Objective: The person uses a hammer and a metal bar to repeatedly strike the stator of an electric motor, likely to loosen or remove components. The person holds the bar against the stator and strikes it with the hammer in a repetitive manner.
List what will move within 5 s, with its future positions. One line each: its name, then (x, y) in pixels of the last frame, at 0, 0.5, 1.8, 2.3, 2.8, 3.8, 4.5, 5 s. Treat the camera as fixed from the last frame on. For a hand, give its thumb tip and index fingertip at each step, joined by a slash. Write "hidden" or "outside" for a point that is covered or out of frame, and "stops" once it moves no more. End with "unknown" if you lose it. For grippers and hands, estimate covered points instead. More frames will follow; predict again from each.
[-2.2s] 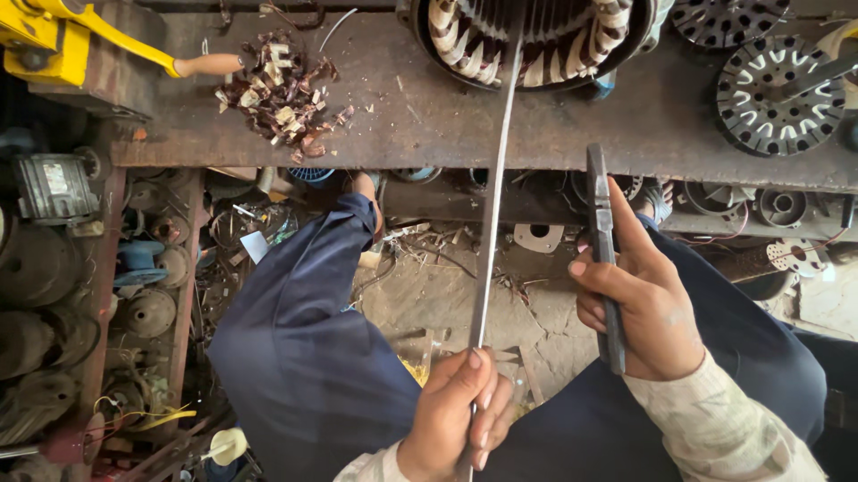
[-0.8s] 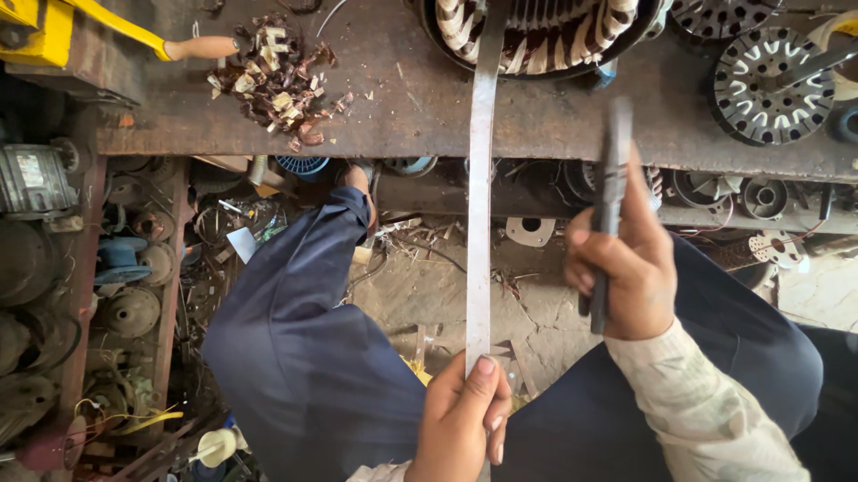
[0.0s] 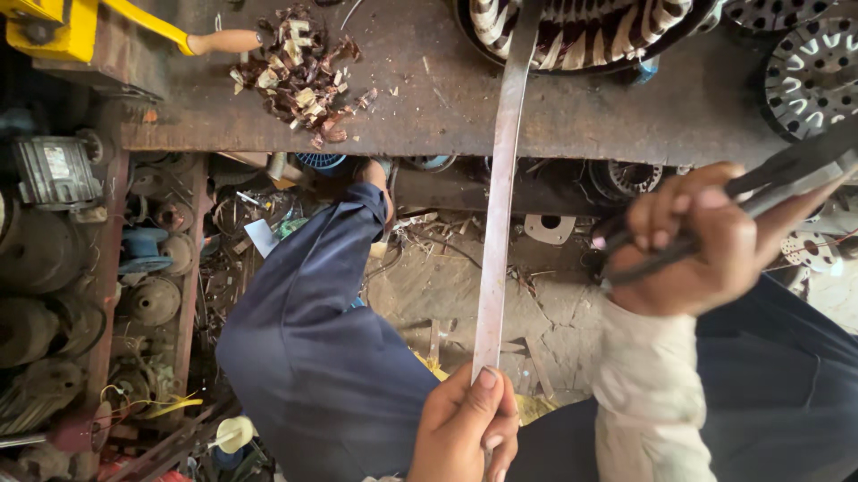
long flat metal bar: (497, 241) (494, 241) (500, 234) (499, 233) (494, 229) (546, 284) (531, 259) (523, 244)
dark steel pliers: (757, 194) (618, 177) (597, 240) (655, 201) (575, 134) (595, 271) (579, 303) (580, 276)
left hand: (485, 372)/(504, 411) (455, 362)/(492, 394) (473, 344)/(501, 379) (464, 339)/(496, 375) (458, 331)/(484, 369) (513, 386)/(535, 429) (519, 352)/(543, 386) (520, 343)/(543, 377)
right hand: (601, 192)/(700, 82) (584, 226)/(642, 118) (612, 276)/(605, 189) (631, 234)/(700, 127) (594, 198)/(585, 90) (595, 303)/(598, 221) (574, 329)/(586, 251) (571, 313)/(592, 234)

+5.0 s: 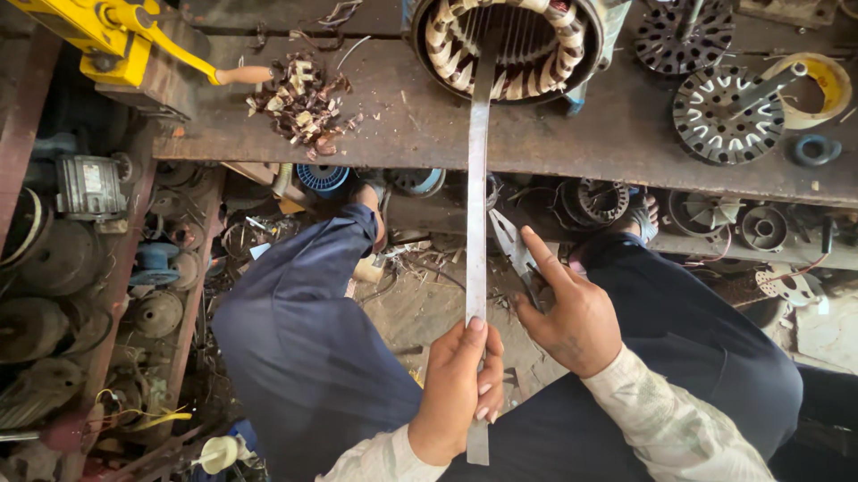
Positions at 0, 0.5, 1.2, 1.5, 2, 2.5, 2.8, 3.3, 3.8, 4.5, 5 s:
long flat metal bar: (476, 238) (474, 245) (472, 233) (476, 238) (476, 225) (485, 220) (474, 222) (477, 227) (479, 224) (495, 191) (495, 182)
dark steel pliers: (524, 265) (520, 265) (551, 242) (502, 191) (506, 212) (643, 156) (618, 185) (628, 188) (524, 177) (711, 141) (545, 173)
left hand: (475, 321)/(495, 352) (466, 332)/(491, 364) (450, 308)/(476, 335) (453, 298)/(476, 330) (458, 271)/(486, 301) (479, 280)/(504, 310) (467, 283)/(493, 313) (468, 293)/(494, 320) (471, 273)/(499, 300) (486, 220)/(514, 247) (478, 209)/(500, 234)
right hand: (520, 299)/(530, 228) (515, 301)/(527, 229) (534, 276)/(561, 198) (536, 200)/(560, 126) (531, 227)/(519, 153) (615, 164)/(686, 80) (587, 209)/(652, 135) (597, 213)/(657, 134) (528, 215)/(538, 130) (605, 145)/(608, 99) (562, 187)/(587, 85)

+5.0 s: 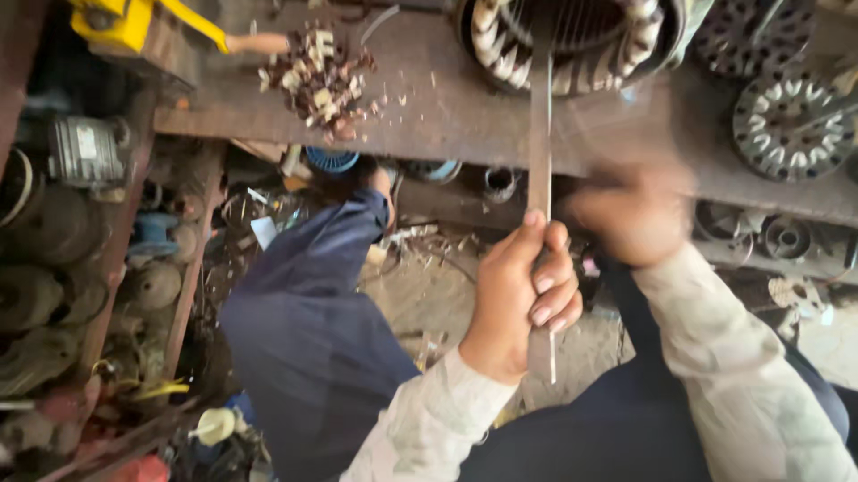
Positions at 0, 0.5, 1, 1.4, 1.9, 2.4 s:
long flat metal bar: (539, 187) (545, 176) (535, 178) (532, 217) (533, 229) (540, 224)
dark steel pliers: (597, 181) (589, 151) (576, 168) (586, 238) (615, 221) (614, 224)
left hand: (516, 215)/(539, 245) (531, 196)/(556, 228) (523, 211)/(537, 247) (521, 260)/(536, 295) (522, 273)/(542, 310) (532, 276)/(553, 310)
right hand: (614, 198)/(659, 82) (589, 200)/(590, 94) (575, 220)/(562, 130) (594, 271)/(577, 194) (614, 251)/(617, 172) (618, 261)/(618, 189)

